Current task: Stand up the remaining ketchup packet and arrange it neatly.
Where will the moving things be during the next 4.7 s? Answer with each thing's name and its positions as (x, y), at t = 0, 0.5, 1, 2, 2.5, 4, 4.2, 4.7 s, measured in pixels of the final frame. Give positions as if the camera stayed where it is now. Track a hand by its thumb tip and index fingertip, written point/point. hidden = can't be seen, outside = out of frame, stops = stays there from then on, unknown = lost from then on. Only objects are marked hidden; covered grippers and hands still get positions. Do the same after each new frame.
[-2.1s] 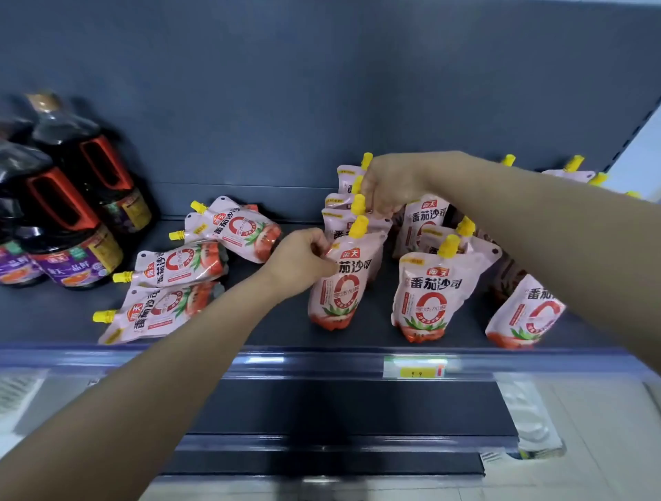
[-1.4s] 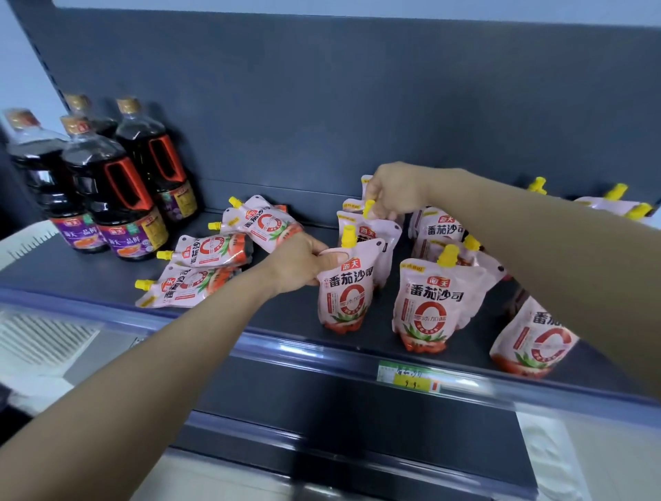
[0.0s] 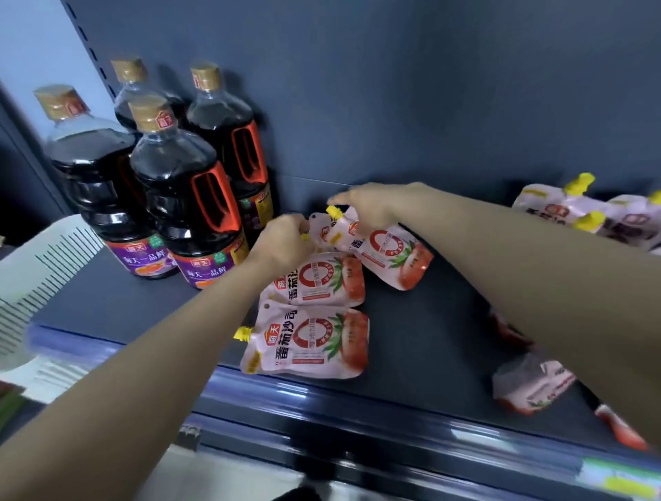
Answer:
pink ketchup pouch: (388, 249) (401, 250) (429, 248) (448, 240) (446, 243) (463, 259) stops
pink ketchup pouch: (326, 231) (333, 233) (357, 237) (406, 212) (405, 214) (415, 194) stops
left hand: (311, 240)/(307, 231) (308, 245)/(304, 238) (320, 246)/(310, 244) (421, 190)/(422, 182) (414, 191)/(416, 181) (286, 339)/(239, 328) (284, 338)/(237, 337) (274, 339)/(222, 327)
right hand: (358, 234)/(326, 199) (362, 216)/(354, 203) (424, 201)/(417, 197) (471, 211)/(473, 202) (461, 215)/(461, 211) (322, 277)/(291, 263) (317, 303)/(265, 274) (308, 301)/(268, 271)

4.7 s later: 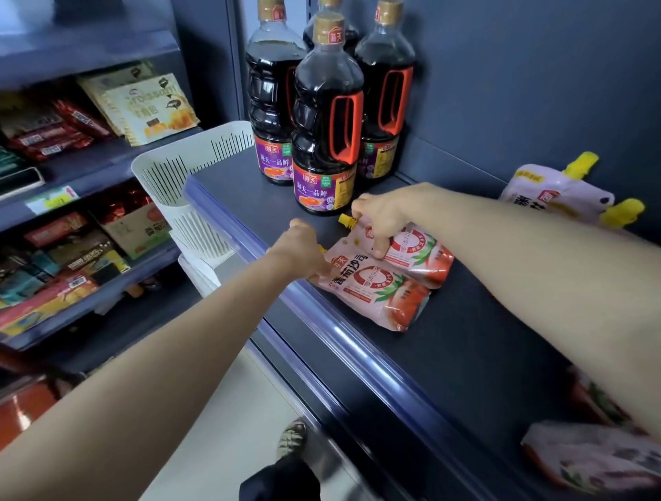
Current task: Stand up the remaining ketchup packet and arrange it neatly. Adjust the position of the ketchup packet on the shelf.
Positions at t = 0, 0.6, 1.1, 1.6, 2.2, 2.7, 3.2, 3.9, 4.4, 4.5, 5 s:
pink ketchup pouch: (372, 286) (422, 286) (452, 339) (465, 335) (471, 354) (471, 354) (471, 354) hidden hidden hidden hidden
pink ketchup pouch: (408, 251) (483, 254) (510, 276) (524, 281) (527, 276) (527, 276) (527, 276) hidden hidden hidden hidden
left hand: (335, 269)/(301, 239) (413, 221)/(408, 231) (452, 297)/(429, 298) (468, 294)/(459, 290) (539, 287)/(551, 253) unknown
right hand: (380, 255)/(359, 216) (465, 216)/(493, 200) (552, 233)/(582, 246) (570, 250)/(555, 246) outside/(657, 232) unknown

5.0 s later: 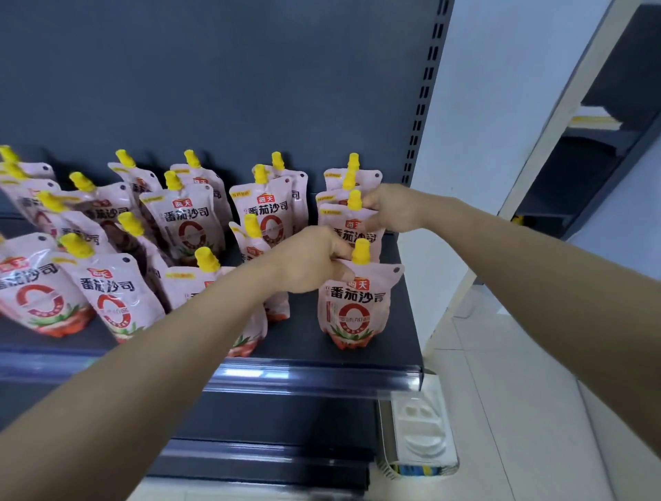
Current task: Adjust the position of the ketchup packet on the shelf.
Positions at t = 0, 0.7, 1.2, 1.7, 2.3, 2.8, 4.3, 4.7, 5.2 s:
pink ketchup pouch: (356, 304) (358, 317) stops
pink ketchup pouch: (351, 224) (370, 252) (365, 250) (362, 249) (363, 254) (363, 256) stops
pink ketchup pouch: (343, 198) (343, 198) (343, 198) (343, 198) (343, 198) (349, 209) (362, 221) stops
left hand: (350, 275)/(343, 283) (357, 292)/(345, 291) (346, 296)/(344, 296) (347, 299)/(346, 296) (345, 242)/(349, 238) (343, 249)/(331, 252) (345, 248)/(341, 246) (347, 248)/(344, 247) (351, 241)/(354, 238)
right hand: (361, 231)/(372, 229) (372, 245)/(389, 249) (366, 247)/(376, 255) (364, 247)/(373, 252) (393, 200)/(377, 192) (351, 206)/(371, 201) (389, 175)/(386, 173) (374, 179)/(377, 180) (375, 178)/(373, 179)

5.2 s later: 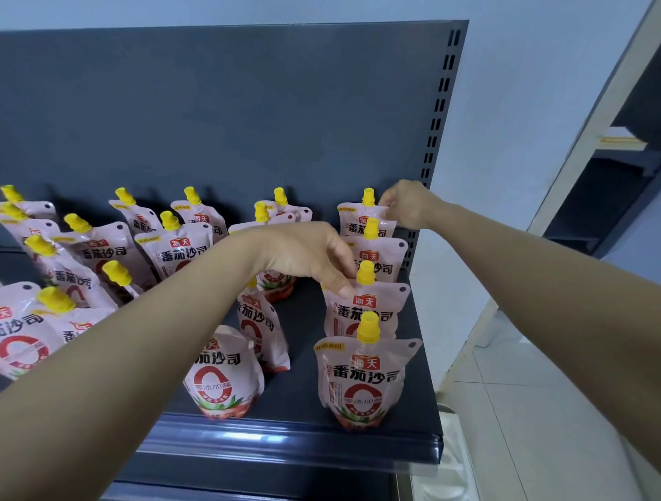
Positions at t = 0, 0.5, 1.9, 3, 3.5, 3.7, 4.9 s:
pink ketchup pouch: (262, 329) (262, 329) (262, 329) (262, 329) (262, 329) (262, 329) (276, 316)
pink ketchup pouch: (264, 232) (264, 232) (264, 251) (283, 259) (279, 255) (278, 256) (266, 267)
pink ketchup pouch: (366, 219) (366, 219) (352, 221) stops
left hand: (355, 292)/(359, 285) (360, 298)/(352, 298) (266, 207)/(268, 200) (259, 243)/(253, 242) (256, 246)/(241, 241) (255, 245)/(241, 240) (152, 357)/(201, 331)
right hand: (384, 212)/(381, 212) (386, 214)/(385, 218) (325, 189)/(325, 179) (310, 212)/(308, 206) (308, 212)/(315, 213) (309, 203)/(310, 202) (252, 300)/(263, 289)

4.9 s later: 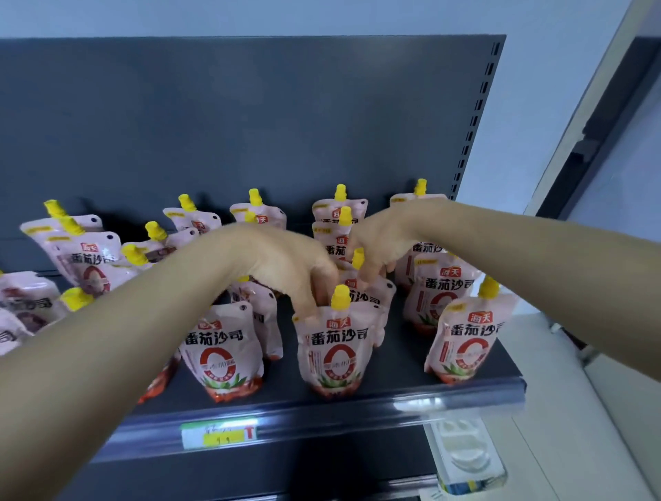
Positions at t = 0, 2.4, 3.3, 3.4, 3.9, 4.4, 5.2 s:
pink ketchup pouch: (260, 315) (259, 302) (242, 283) (242, 283) (245, 280) (247, 282) (249, 289)
pink ketchup pouch: (239, 243) (239, 243) (239, 243) (239, 243) (239, 243) (239, 243) (260, 245)
pink ketchup pouch: (337, 349) (369, 349) stops
pink ketchup pouch: (369, 297) (346, 291) stops
left hand: (312, 335)/(328, 313) (192, 332)/(199, 323) (195, 345)/(195, 344) (196, 347)/(197, 345) (202, 344)/(196, 348) (205, 341)/(188, 355) (219, 278)/(217, 276)
right hand: (361, 282)/(359, 273) (255, 286)/(261, 279) (240, 272)/(239, 265) (239, 273)/(238, 266) (239, 273)/(242, 266) (237, 275)/(239, 269) (249, 233)/(266, 226)

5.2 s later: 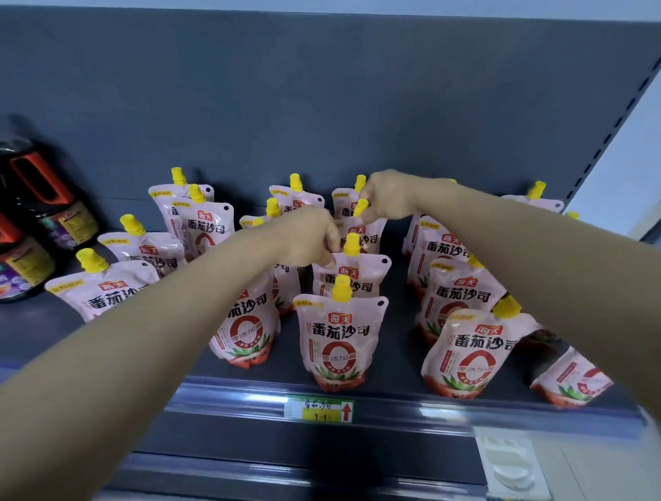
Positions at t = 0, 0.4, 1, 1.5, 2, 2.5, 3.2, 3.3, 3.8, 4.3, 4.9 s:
pink ketchup pouch: (246, 322) (246, 322) (246, 322) (246, 322) (246, 322) (246, 322) (240, 327) (238, 332) (239, 330) (222, 333) (218, 335)
pink ketchup pouch: (283, 284) (283, 284) (283, 284) (283, 284) (283, 284) (283, 284) (232, 269) (223, 271) (199, 273) (210, 267) (219, 266)
pink ketchup pouch: (263, 221) (263, 221) (263, 221) (263, 221) (263, 221) (263, 221) (263, 221) (263, 221) (263, 221) (263, 221) (288, 235)
left hand: (336, 263)/(331, 261) (341, 260)/(340, 259) (324, 216)/(328, 217) (331, 218)/(335, 216) (328, 215)/(335, 216) (259, 190)/(260, 187) (209, 307)/(191, 315) (202, 311)/(194, 313) (188, 310)/(192, 310) (178, 306)/(196, 294) (230, 259)/(218, 257)
right hand: (359, 222)/(381, 217) (352, 221)/(372, 218) (372, 192)/(369, 196) (373, 192)/(370, 193) (375, 193)/(372, 192) (294, 208)/(291, 210) (256, 248)/(264, 243) (252, 250)/(258, 245) (238, 252)/(242, 248) (253, 245)/(248, 246) (272, 220)/(287, 212)

